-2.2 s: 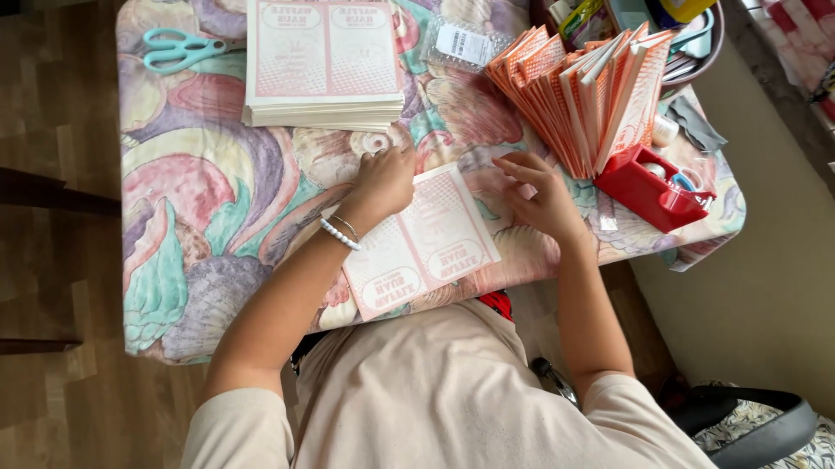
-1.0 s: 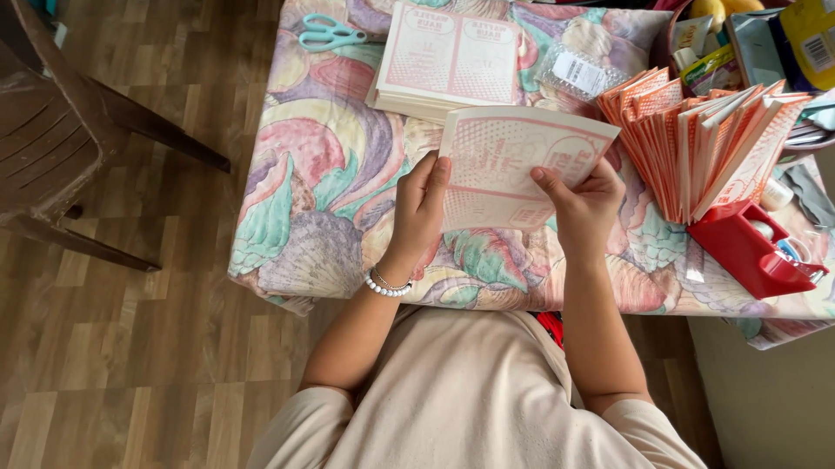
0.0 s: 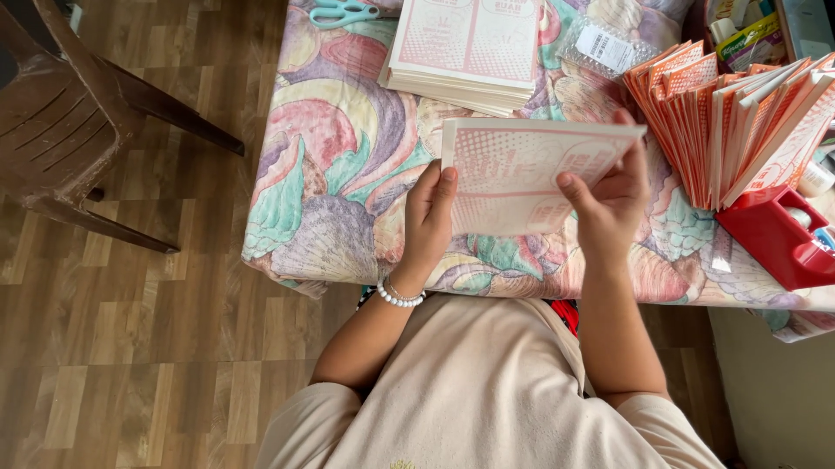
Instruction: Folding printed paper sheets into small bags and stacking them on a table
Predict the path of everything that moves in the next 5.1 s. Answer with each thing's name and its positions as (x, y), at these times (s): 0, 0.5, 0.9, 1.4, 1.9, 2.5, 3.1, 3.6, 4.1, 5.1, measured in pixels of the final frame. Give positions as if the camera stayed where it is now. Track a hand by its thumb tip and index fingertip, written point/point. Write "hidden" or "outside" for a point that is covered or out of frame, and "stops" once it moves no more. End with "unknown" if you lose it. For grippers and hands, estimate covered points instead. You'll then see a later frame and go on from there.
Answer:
orange-and-white printed waffle wrapper sheet: (524, 179) (501, 226) (503, 221) (490, 216) (478, 208) (473, 203) (477, 210) (474, 212) (472, 219) (513, 173)
left hand: (446, 174)/(468, 172) (463, 198)/(458, 225) (450, 178)/(448, 154) (438, 153)/(439, 157) (421, 170)/(419, 155) (435, 244)/(424, 198) (432, 255)/(423, 192) (431, 198)/(420, 179) (428, 164)/(424, 166) (449, 143)/(450, 155)
right hand: (562, 167)/(629, 108) (487, 155)/(481, 119) (469, 150)/(467, 142) (441, 153)/(442, 137) (420, 148)/(416, 139) (456, 252)/(454, 213) (439, 184)/(435, 149) (434, 155)/(432, 143) (435, 151)/(419, 117) (548, 164)/(584, 141)

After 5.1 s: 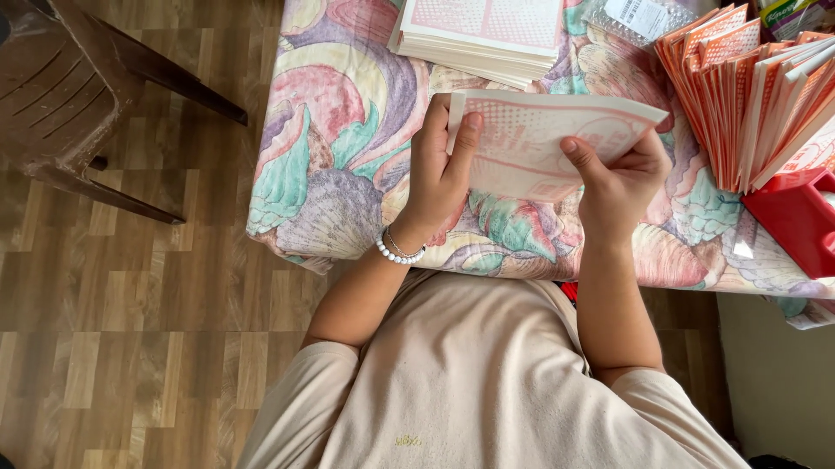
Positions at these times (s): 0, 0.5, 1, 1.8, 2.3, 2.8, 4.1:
orange-and-white printed waffle wrapper sheet: (535, 150) (547, 185) (521, 184) (502, 186) stops
left hand: (469, 115)/(469, 129) (466, 143)/(452, 181) (468, 117)/(468, 111) (445, 107)/(452, 96) (447, 112)/(450, 107) (448, 121)/(456, 118) (446, 110)/(444, 131)
right hand: (571, 141)/(612, 116) (581, 162)/(616, 184) (542, 143)/(559, 128) (459, 118)/(464, 114) (459, 116)/(456, 106) (535, 114)/(516, 115) (523, 125)/(491, 119)

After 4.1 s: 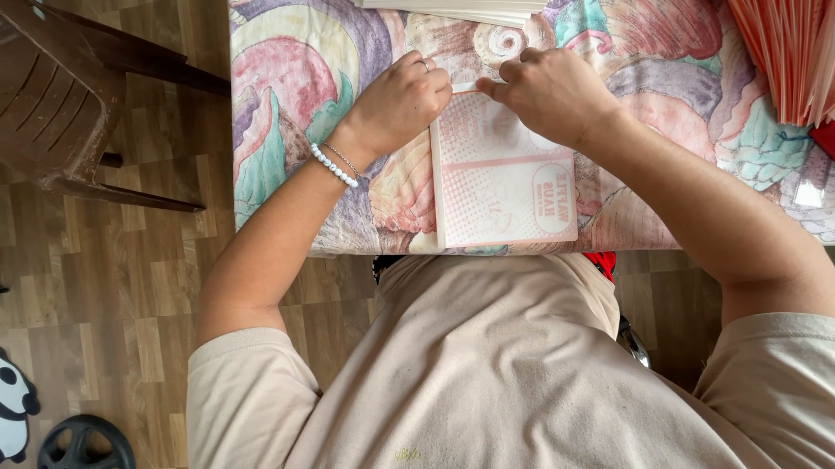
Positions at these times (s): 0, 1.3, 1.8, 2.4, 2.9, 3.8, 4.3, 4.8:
orange-and-white printed waffle wrapper sheet: (504, 164) (499, 163) (500, 163) (497, 161) (493, 173) (501, 186) (495, 191) (491, 174)
left hand: (425, 83)/(426, 108) (413, 93)/(434, 66) (424, 83)/(436, 77) (432, 93)/(434, 78) (444, 83)/(447, 79) (442, 100)/(452, 99) (438, 117)/(441, 74) (437, 79)/(436, 67)
right hand: (519, 87)/(481, 83) (506, 84)/(505, 78) (522, 80)/(498, 78) (466, 72)/(471, 70) (473, 88)/(464, 55) (469, 125)/(464, 85) (469, 114)/(453, 97) (457, 75)/(446, 75)

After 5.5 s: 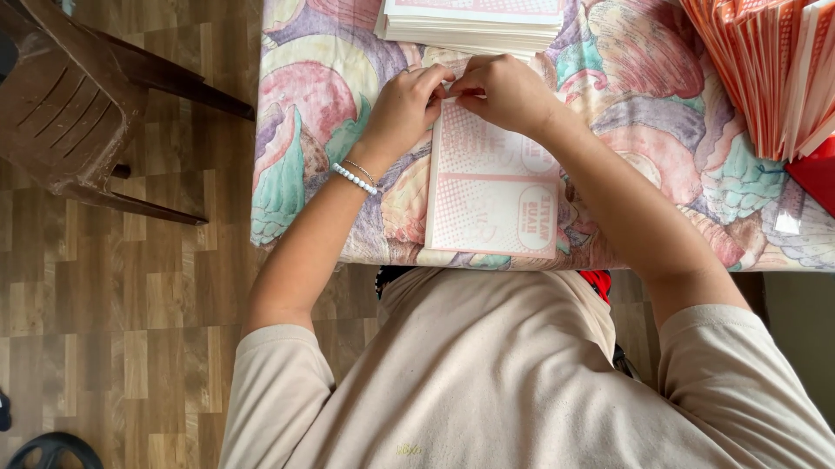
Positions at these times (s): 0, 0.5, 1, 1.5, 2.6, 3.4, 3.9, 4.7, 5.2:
orange-and-white printed waffle wrapper sheet: (494, 176) (494, 177) (494, 177) (494, 176) (494, 176) (494, 177) (492, 176) (537, 138) (551, 149)
left hand: (435, 101)/(451, 84) (450, 97)/(461, 100) (444, 94)/(445, 116) (450, 99)/(461, 109) (458, 104)/(477, 101) (474, 132)/(493, 97) (471, 128)/(491, 88) (463, 139)/(471, 117) (463, 157)/(476, 147)
right hand: (464, 95)/(451, 98) (522, 102)/(512, 112) (504, 103)/(522, 118) (531, 104)/(543, 116) (533, 105)/(534, 112) (537, 116)/(541, 108) (593, 109)/(569, 91) (564, 141)/(594, 127) (603, 131)/(624, 116)

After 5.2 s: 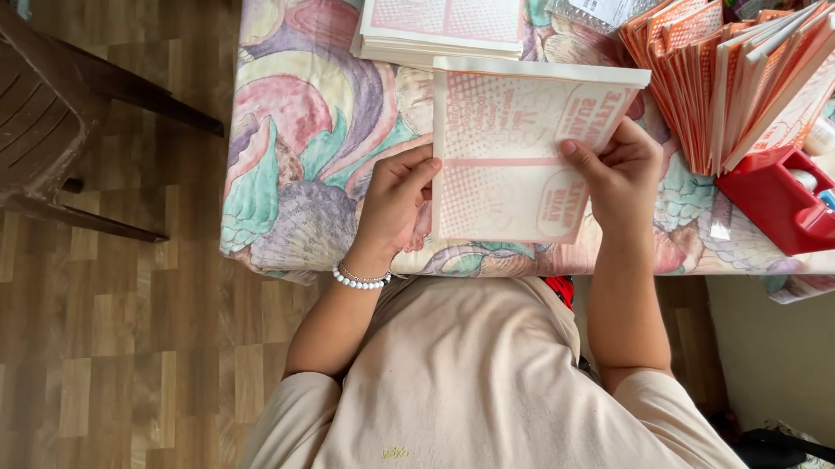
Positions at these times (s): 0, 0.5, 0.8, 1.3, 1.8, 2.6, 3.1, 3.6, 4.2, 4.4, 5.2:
orange-and-white printed waffle wrapper sheet: (519, 156) (517, 158) (501, 215) (509, 182) (504, 206) (499, 223) (516, 240) (500, 155) (505, 175) stops
left hand: (440, 163)/(451, 154) (440, 157)/(449, 147) (432, 157)/(440, 172) (457, 170)/(453, 104) (471, 180)/(470, 165) (471, 185)/(463, 134) (482, 184)/(483, 174) (447, 134)/(449, 116) (444, 184)/(447, 172) (460, 197)/(467, 167) (460, 211)/(467, 166)
right hand: (565, 141)/(582, 129) (574, 159)/(590, 129) (630, 227)/(638, 162) (517, 174)/(542, 83) (541, 193)/(565, 112) (564, 185)/(574, 174) (577, 170)/(593, 163) (494, 145)/(535, 96) (482, 212)/(481, 215) (486, 209)/(480, 210) (499, 205)/(491, 213)

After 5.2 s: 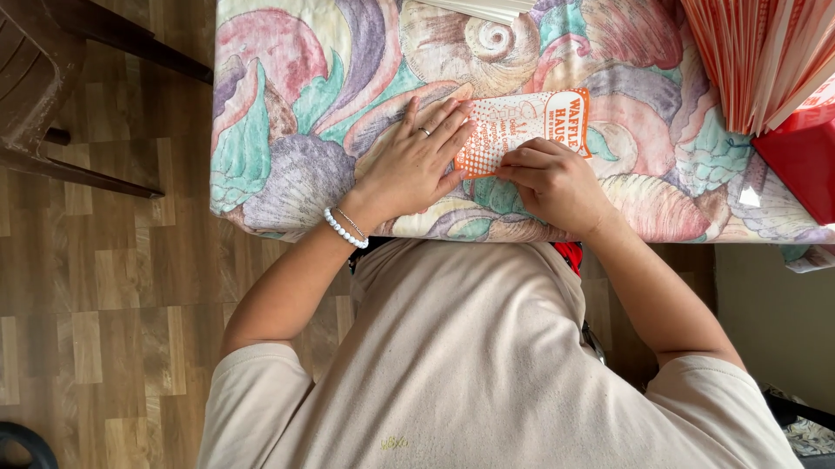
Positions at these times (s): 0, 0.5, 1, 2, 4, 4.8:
orange-and-white printed waffle wrapper sheet: (522, 132) (523, 132) (518, 123) (524, 115) outside outside
left hand: (467, 174)/(477, 123) (467, 174)/(476, 120) (465, 174)/(474, 120) (465, 172)/(474, 118) (429, 119)/(408, 59) (421, 46)/(402, 2)
right hand: (510, 168)/(500, 176) (492, 131)/(476, 102) (578, 106)/(564, 88) (489, 129)/(489, 97) outside outside

